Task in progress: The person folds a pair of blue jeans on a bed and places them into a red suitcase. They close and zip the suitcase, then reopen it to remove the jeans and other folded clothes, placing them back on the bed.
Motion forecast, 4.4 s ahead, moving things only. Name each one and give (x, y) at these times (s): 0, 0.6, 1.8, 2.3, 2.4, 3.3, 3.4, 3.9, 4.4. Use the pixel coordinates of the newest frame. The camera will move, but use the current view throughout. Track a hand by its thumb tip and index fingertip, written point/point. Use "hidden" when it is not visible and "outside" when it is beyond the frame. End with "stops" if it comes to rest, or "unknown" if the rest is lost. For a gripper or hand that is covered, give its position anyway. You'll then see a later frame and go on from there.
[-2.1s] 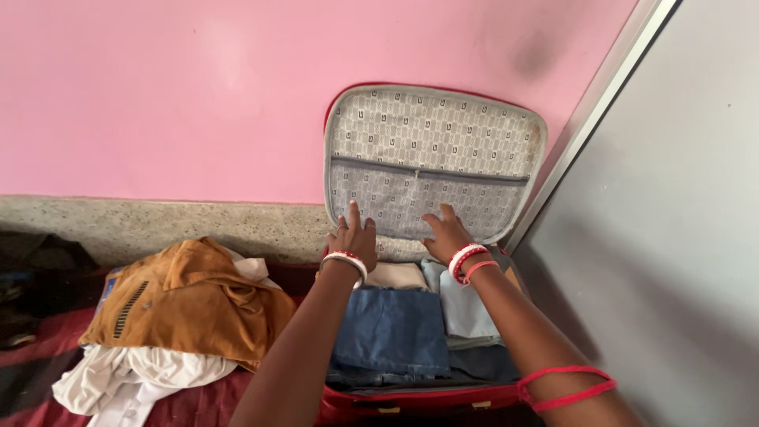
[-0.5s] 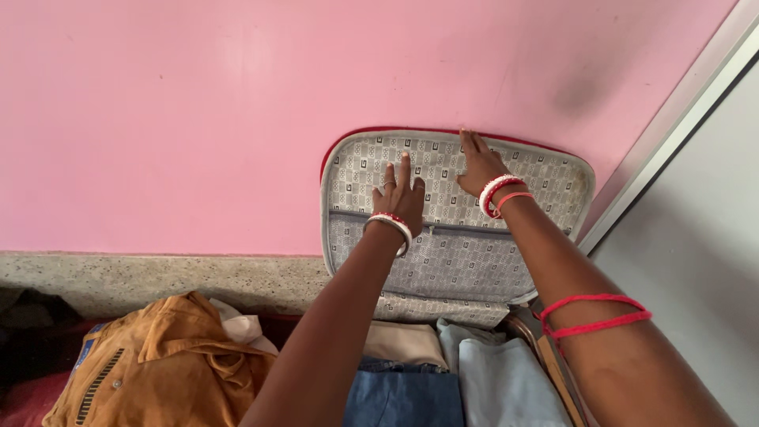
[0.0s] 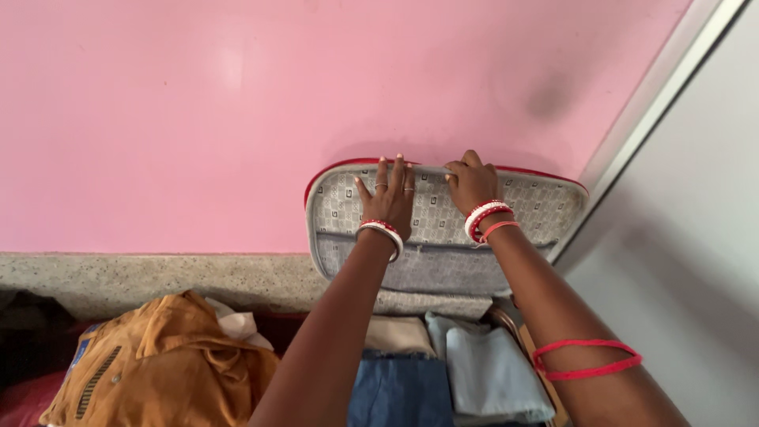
red suitcase: (436, 311) (438, 388) outside outside outside outside outside outside outside
left hand: (398, 205)/(408, 163) (409, 284)/(411, 228) (410, 338)/(426, 294) (407, 417)/(418, 389) outside/(418, 405) outside outside outside outside
right hand: (448, 176)/(446, 170) (458, 238)/(452, 229) (474, 305)/(473, 291) (468, 406)/(469, 387) (468, 422)/(470, 402) outside outside outside outside

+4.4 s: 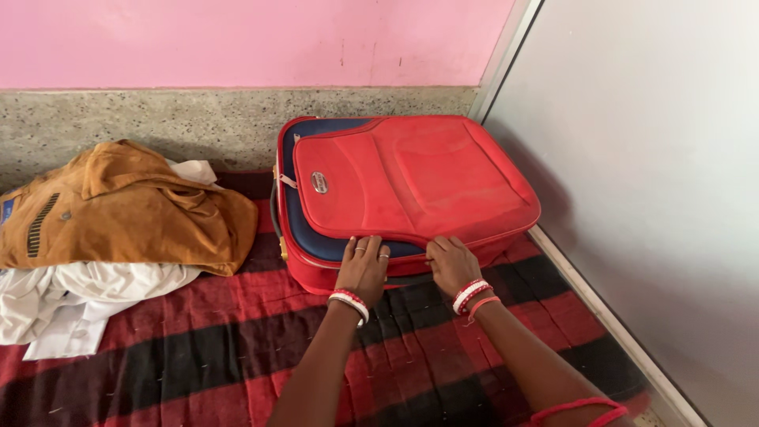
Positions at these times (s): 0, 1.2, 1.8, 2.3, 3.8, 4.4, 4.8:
red suitcase: (403, 190) (399, 203) (383, 204) (384, 214) (376, 216) (375, 211) (365, 208)
left hand: (384, 273)/(384, 248) (477, 210)/(457, 196) (483, 178)/(467, 161) (479, 181)/(461, 166) (477, 180)/(460, 165) stops
right hand: (432, 261)/(432, 258) (505, 207)/(510, 198) (498, 162)/(497, 156) (477, 148)/(471, 146) (469, 137)/(459, 137) (469, 133)/(466, 130) (468, 140)/(458, 135)

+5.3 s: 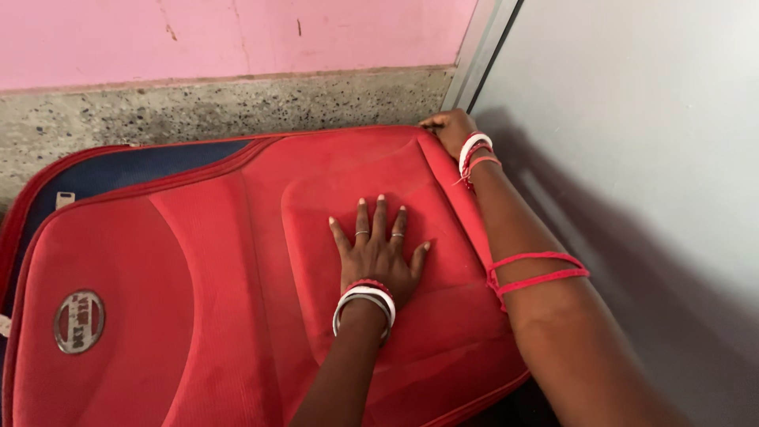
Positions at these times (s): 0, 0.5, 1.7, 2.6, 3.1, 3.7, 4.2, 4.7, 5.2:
red suitcase: (255, 279) (261, 276) (252, 302) (265, 290) (258, 316) (238, 341) (229, 364) (231, 355) (227, 377)
left hand: (426, 243)/(399, 205) (428, 241)/(399, 204) (440, 314)/(407, 253) outside/(370, 368) outside outside outside outside outside
right hand: (433, 130)/(421, 126) (443, 127)/(430, 124) (530, 239)/(517, 229) (565, 341)/(556, 330) (517, 395)/(520, 391) outside/(449, 426) outside outside outside

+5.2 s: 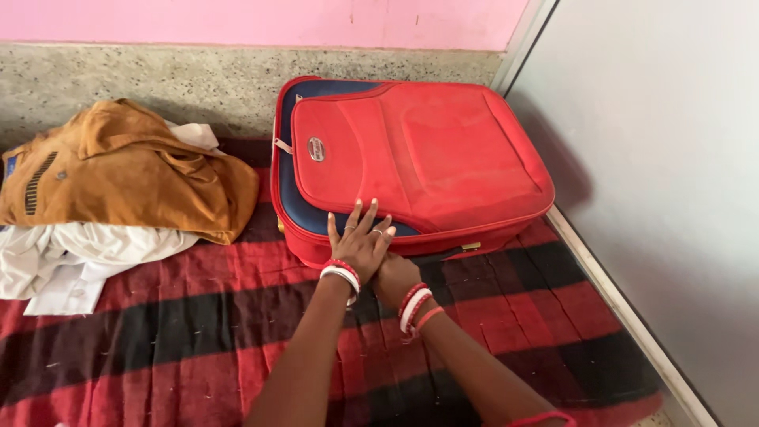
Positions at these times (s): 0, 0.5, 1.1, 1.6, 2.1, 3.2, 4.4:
red suitcase: (409, 166) (420, 168) (426, 168) (428, 173) (422, 172) stops
left hand: (393, 233)/(389, 217) (382, 241)/(380, 222) (382, 254)/(371, 232) (378, 255)/(376, 240) (365, 254)/(360, 239) (375, 256)/(366, 258) (375, 252)/(366, 254)
right hand: (370, 270)/(371, 259) (398, 244)/(396, 240) (380, 217)/(380, 197) (379, 212)/(383, 202) (377, 216)/(381, 199) (375, 220)/(379, 197) (376, 231)/(380, 201)

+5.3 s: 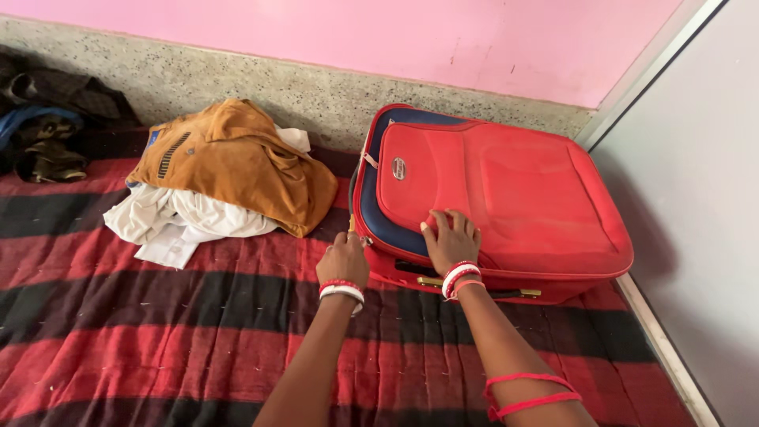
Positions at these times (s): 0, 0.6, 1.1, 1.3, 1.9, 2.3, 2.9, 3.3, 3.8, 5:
left hand: (363, 241)/(353, 243) (346, 223)/(339, 223) (348, 191)/(342, 199) (345, 191)/(341, 198) (333, 200)/(335, 195) (340, 197)/(342, 198) (368, 218)/(358, 208) (380, 223)/(358, 209) (385, 214)/(353, 204) (365, 204)/(356, 205)
right hand: (424, 227)/(434, 213) (398, 215)/(406, 193) (398, 217)/(407, 195) (397, 218)/(406, 196) (393, 219)/(405, 198) (358, 213)/(358, 192) (355, 197)/(360, 193) (357, 204)/(361, 198) (357, 194)/(361, 189) (370, 188)/(368, 191)

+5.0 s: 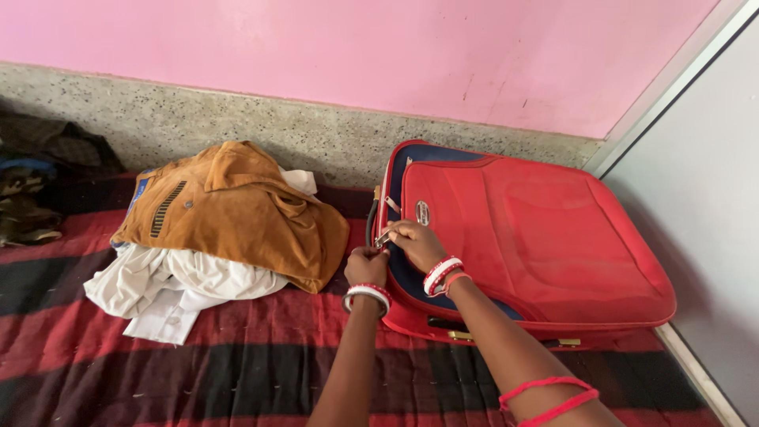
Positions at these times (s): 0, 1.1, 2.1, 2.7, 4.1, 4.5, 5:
left hand: (386, 250)/(375, 251) (383, 260)/(377, 259) (388, 256)/(377, 258) (357, 249)/(359, 249) (363, 255)/(363, 246) (366, 254)/(362, 250) (364, 246)/(360, 248)
right hand: (392, 233)/(388, 236) (392, 301)/(390, 251) (398, 287)/(398, 260) (392, 277)/(399, 245) stops

